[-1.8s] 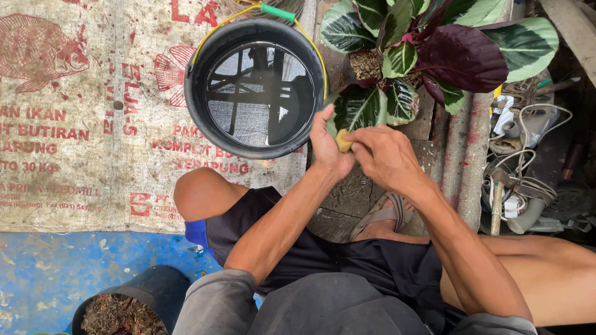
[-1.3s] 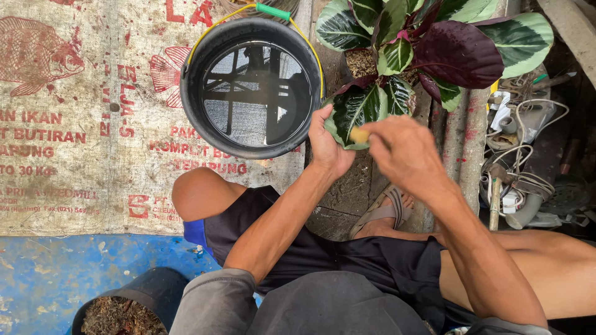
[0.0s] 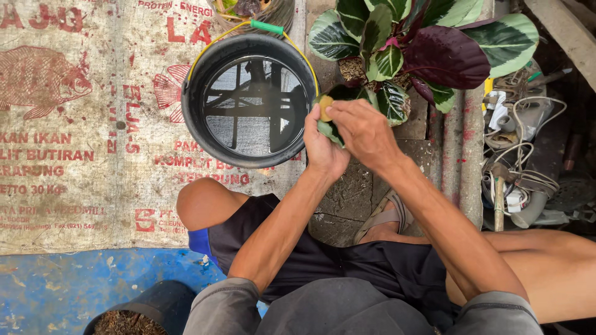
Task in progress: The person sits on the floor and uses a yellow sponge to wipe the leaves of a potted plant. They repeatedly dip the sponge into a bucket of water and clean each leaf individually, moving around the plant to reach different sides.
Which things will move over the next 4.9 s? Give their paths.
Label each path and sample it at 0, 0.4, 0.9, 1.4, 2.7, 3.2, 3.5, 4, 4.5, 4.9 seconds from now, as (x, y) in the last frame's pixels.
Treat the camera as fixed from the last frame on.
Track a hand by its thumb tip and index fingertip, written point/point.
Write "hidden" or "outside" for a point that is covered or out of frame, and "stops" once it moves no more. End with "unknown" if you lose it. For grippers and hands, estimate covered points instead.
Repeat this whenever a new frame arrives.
yellow sponge: (325, 108) (338, 108) (321, 123) (356, 103) (329, 140) (542, 78) (581, 45) (343, 136) (343, 135) (339, 143)
left hand: (315, 107)/(336, 99) (310, 104)/(339, 96) (297, 99)/(335, 97) (316, 103)/(334, 87) (315, 104)/(334, 89) (340, 119)/(329, 97) (353, 128)/(343, 102) (312, 115)/(326, 93) stops
right hand: (342, 115)/(335, 105) (345, 117)/(337, 108) (341, 130)/(331, 119) (367, 109)/(359, 103) (341, 143)/(335, 138) (533, 88)/(512, 82) (591, 73)/(587, 60) (359, 140)/(347, 134) (357, 139)/(350, 136) (356, 145)/(346, 140)

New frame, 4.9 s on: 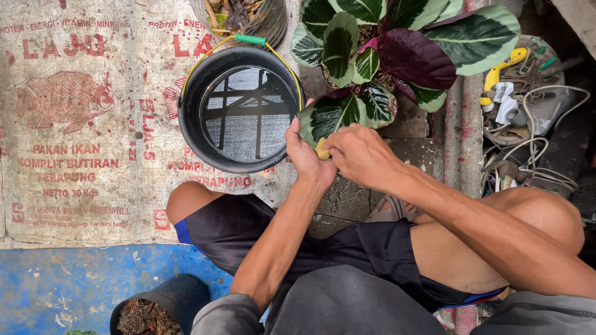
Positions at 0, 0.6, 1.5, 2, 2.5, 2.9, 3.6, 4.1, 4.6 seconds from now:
yellow sponge: (322, 149) (329, 137) (342, 150) (568, 38) (525, 58) (511, 57) (518, 57) (483, 51) (411, 62)
potted plant with green and purple leaves: (368, 63) (368, 63) (368, 63) (368, 63) (355, 59) (362, 50) (350, 62) (373, 50) (373, 50)
left hand: (297, 118)/(313, 97) (297, 120)/(321, 107) (302, 120)/(325, 108) (346, 158)/(346, 144) (380, 96)/(380, 90) (384, 84)/(383, 75) (342, 107)/(344, 103) (337, 113)/(339, 98) (336, 57)/(343, 63)
right hand: (339, 150)/(330, 145) (342, 136)/(335, 131) (359, 146)/(348, 143) (574, 50)/(557, 39) (557, 59)/(548, 28) (546, 56)/(525, 33) (547, 56)/(539, 30) (506, 51)/(492, 36) (423, 64)/(424, 63)

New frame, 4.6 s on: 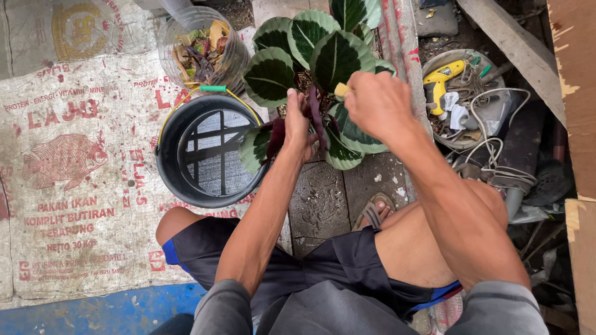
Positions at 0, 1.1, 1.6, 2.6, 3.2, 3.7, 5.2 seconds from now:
yellow sponge: (342, 90) (282, 127) (298, 107) (286, 111) (286, 104) (273, 115) (294, 114)
left hand: (289, 92)/(302, 96) (266, 114)/(287, 99) (265, 113)/(287, 99) (275, 106)/(292, 100) (263, 106)/(284, 95) (264, 111)/(284, 99) (263, 120)/(284, 107)
right hand: (350, 91)/(354, 90) (295, 129)/(286, 124) (305, 115)/(297, 107) (299, 117)/(292, 108) (298, 115)/(292, 106) (287, 122)/(278, 114) (307, 113)/(300, 108)

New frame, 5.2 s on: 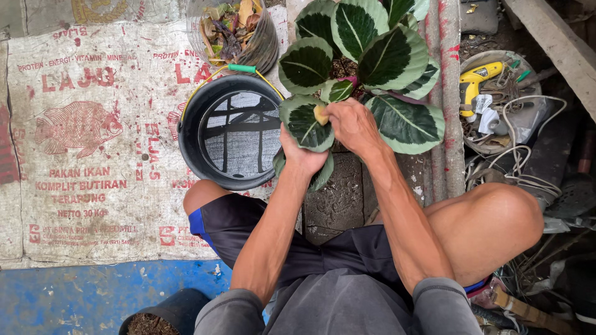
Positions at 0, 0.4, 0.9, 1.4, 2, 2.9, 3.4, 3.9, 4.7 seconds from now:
yellow sponge: (320, 114) (329, 125) (317, 142) (323, 134) (310, 135) (328, 109) (305, 124) (312, 120) (303, 160)
left hand: (286, 117)/(310, 106) (284, 113)/(312, 102) (280, 112)/(308, 104) (282, 113)/(310, 104) (283, 115)/(315, 109) (289, 119)/(316, 112) (288, 112)/(313, 104) (288, 121)/(311, 114) (291, 129)/(306, 123)
right hand: (334, 115)/(327, 109) (343, 123)/(331, 121) (333, 135)/(322, 134) (330, 134)/(320, 134) (329, 134)/(317, 130) (340, 112)/(333, 105) (323, 124)/(314, 119) (323, 133)/(313, 128) (314, 161)/(309, 157)

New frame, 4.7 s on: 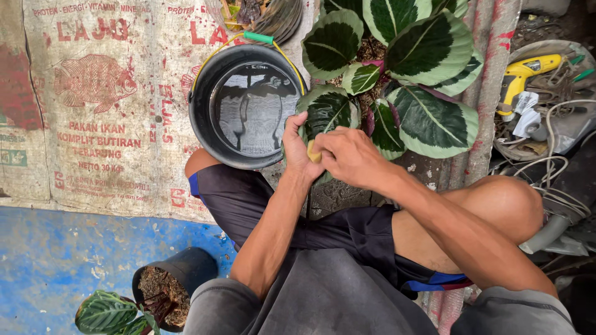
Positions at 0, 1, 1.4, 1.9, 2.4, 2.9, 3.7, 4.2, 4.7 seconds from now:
yellow sponge: (314, 152) (292, 115) (311, 146) (306, 137) (370, 88) (429, 57) (370, 111) (359, 86) (373, 77)
left hand: (303, 114)/(321, 108) (277, 114)/(320, 102) (299, 114)/(317, 98) (293, 110)/(314, 102) (314, 112)/(318, 90) (371, 169)/(382, 141) (331, 70)/(339, 74) (326, 90)/(328, 102) (337, 96)/(342, 84)
right hand: (325, 154)/(320, 149) (305, 118)/(293, 108) (325, 144)/(313, 137) (319, 140)/(309, 134) (385, 82)/(372, 72) (449, 53)/(443, 37) (371, 122)/(383, 103) (363, 89)/(361, 77) (382, 83)/(385, 63)

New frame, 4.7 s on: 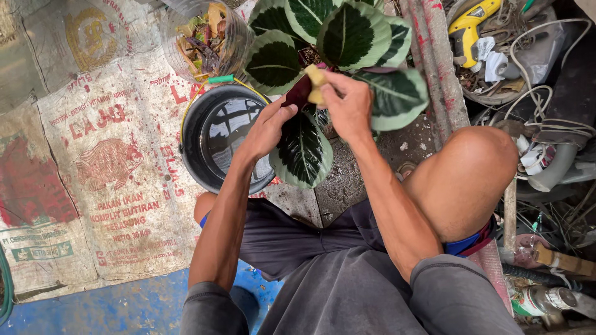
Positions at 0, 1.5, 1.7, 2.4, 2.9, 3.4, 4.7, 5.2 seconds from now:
yellow sponge: (316, 85) (297, 81) (282, 97) (319, 112) (321, 100) (320, 109) (311, 96) (312, 99)
left hand: (290, 111)/(296, 99) (301, 119)/(304, 92) (298, 122)/(297, 125) (298, 95)/(306, 63) (304, 112)/(307, 83) (309, 92)/(317, 96) (295, 77)/(308, 80) (283, 66)/(308, 74)
right hand: (325, 86)/(322, 69) (307, 95)/(303, 76) (300, 105)/(287, 90) (326, 115)/(325, 107) (330, 96)/(329, 87) (327, 101)/(327, 97) (319, 105)/(318, 94) (321, 103)/(318, 89)

